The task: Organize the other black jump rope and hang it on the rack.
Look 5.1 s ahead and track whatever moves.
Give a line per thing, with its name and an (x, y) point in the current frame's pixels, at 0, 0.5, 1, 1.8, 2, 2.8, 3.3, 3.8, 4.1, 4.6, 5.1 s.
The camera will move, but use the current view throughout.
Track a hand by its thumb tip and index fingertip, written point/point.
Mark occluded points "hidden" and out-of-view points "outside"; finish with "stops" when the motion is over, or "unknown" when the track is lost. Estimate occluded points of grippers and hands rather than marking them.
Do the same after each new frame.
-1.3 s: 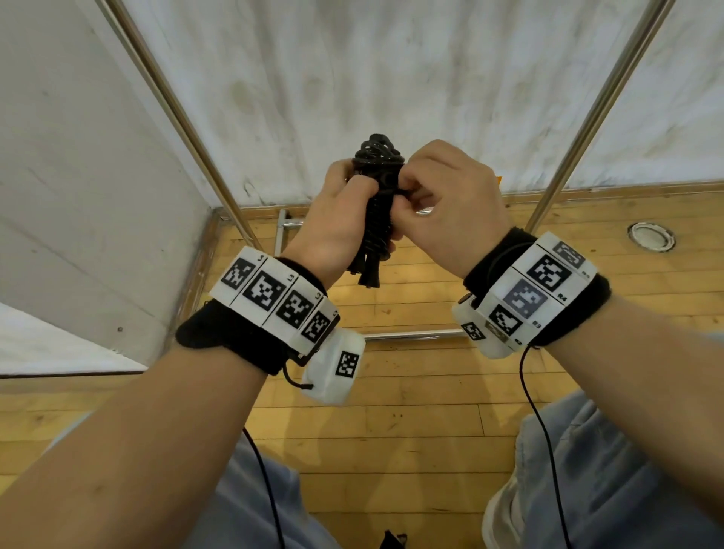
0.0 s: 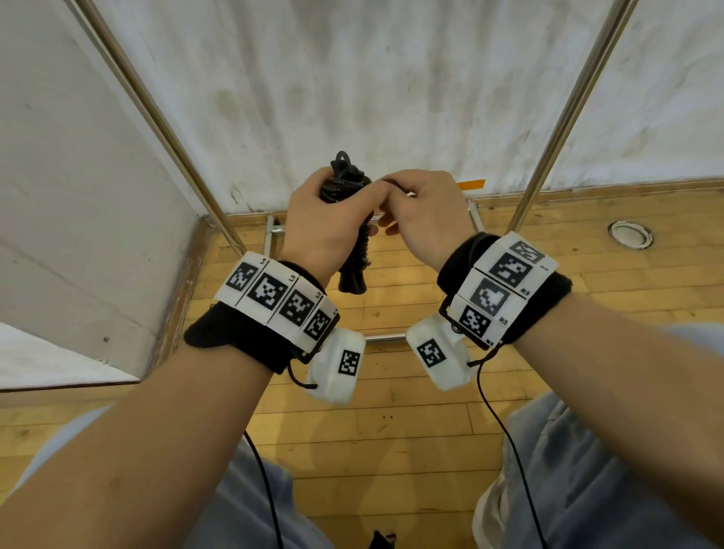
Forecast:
bundled black jump rope: (351, 223) (342, 227) (335, 231) (331, 234) (344, 237) (386, 135) outside hidden hidden hidden hidden
left hand: (387, 185)/(371, 185) (370, 195)/(363, 198) (370, 192)/(351, 192) (356, 192)/(335, 175) (353, 203)/(344, 180) (385, 8)/(396, 17) outside unknown
right hand: (383, 183)/(366, 199) (388, 167)/(378, 193) (373, 184)/(356, 199) (367, 194)/(363, 195) (367, 187)/(359, 187) (444, 23)/(442, 14) outside unknown

